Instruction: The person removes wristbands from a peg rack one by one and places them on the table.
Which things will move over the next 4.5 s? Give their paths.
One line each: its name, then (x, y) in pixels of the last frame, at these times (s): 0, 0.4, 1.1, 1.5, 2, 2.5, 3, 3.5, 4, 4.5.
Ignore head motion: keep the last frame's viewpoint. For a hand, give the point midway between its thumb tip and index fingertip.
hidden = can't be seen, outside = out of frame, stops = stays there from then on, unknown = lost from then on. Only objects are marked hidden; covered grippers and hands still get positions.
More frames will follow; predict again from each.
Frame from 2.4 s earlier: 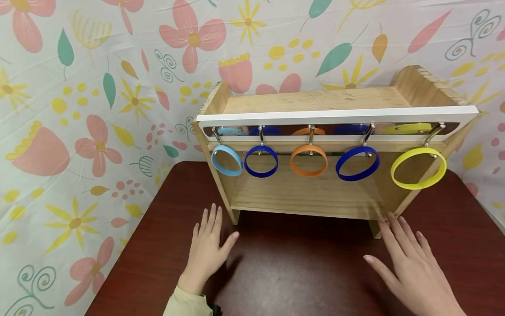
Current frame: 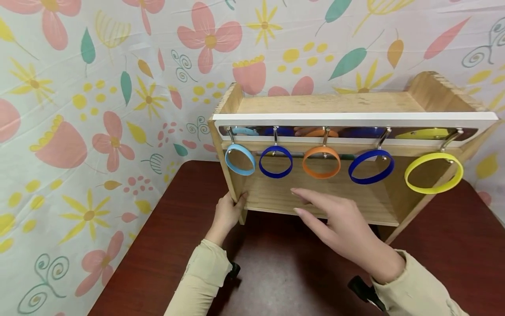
light blue wristband: (240, 160) (240, 160) (240, 160) (240, 160) (231, 161) (231, 163) (232, 180) (247, 192) (255, 203) (265, 211)
right hand: (302, 202) (286, 190) (259, 176) (255, 171) (250, 172) (252, 171) (256, 183) (271, 193) (278, 204) (286, 211)

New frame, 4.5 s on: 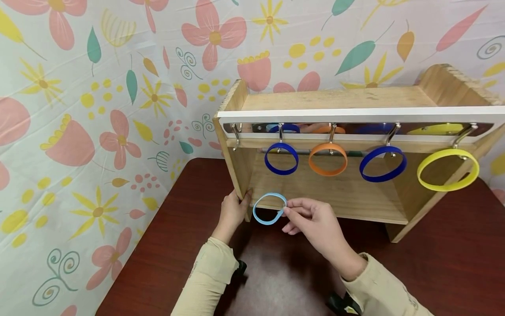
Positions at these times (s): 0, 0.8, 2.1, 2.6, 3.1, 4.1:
light blue wristband: (270, 209) (274, 223) (273, 229) (272, 231) (269, 236) (269, 245)
right hand: (291, 209) (294, 223) (293, 230) (292, 231) (289, 235) (288, 245)

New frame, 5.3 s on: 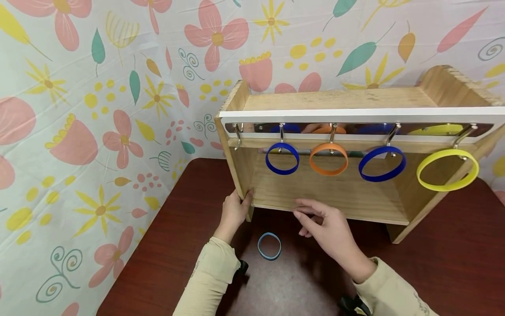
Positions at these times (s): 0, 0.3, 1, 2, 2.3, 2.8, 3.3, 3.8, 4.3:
dark blue wristband: (282, 159) (282, 159) (282, 159) (281, 161) (282, 160) (282, 160) (281, 163) (284, 170) (286, 180)
right hand: (303, 208) (304, 198) (306, 182) (297, 178) (301, 175) (304, 172) (305, 174) (307, 178) (309, 188)

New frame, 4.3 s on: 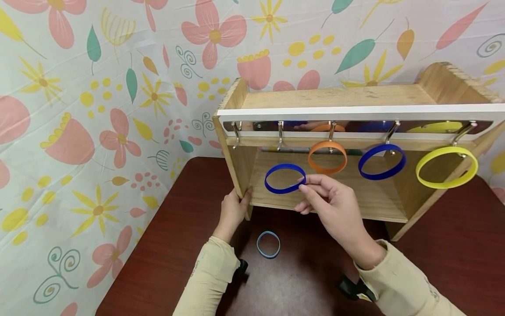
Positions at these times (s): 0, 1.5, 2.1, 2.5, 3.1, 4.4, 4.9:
dark blue wristband: (285, 178) (293, 198) (298, 204) (299, 207) (300, 212) (299, 224) (298, 228)
right hand: (308, 186) (317, 205) (321, 210) (321, 213) (321, 218) (319, 229) (317, 234)

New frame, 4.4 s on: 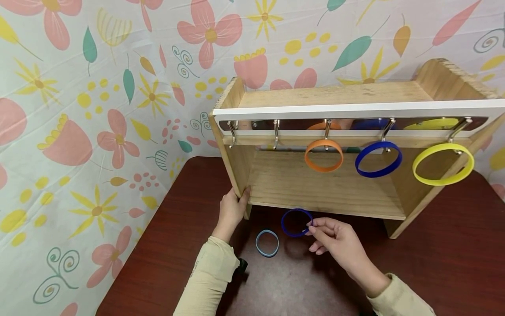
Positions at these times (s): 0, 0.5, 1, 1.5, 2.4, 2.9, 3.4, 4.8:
dark blue wristband: (297, 223) (296, 227) (296, 229) (294, 234) (292, 244) stops
right hand: (317, 228) (315, 232) (315, 234) (313, 239) (310, 247) (314, 247) (316, 238) (336, 180)

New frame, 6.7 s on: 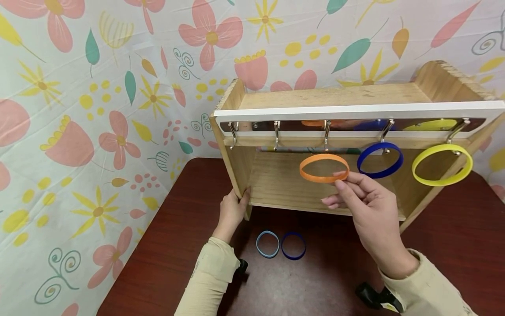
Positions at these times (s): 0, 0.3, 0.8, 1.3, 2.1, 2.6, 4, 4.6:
orange wristband: (324, 168) (326, 174) (326, 182) (328, 189) (332, 197) (332, 205) (328, 230) (323, 241)
right hand: (344, 181) (346, 185) (348, 196) (349, 200) (353, 208) (354, 215) (349, 235) (343, 245)

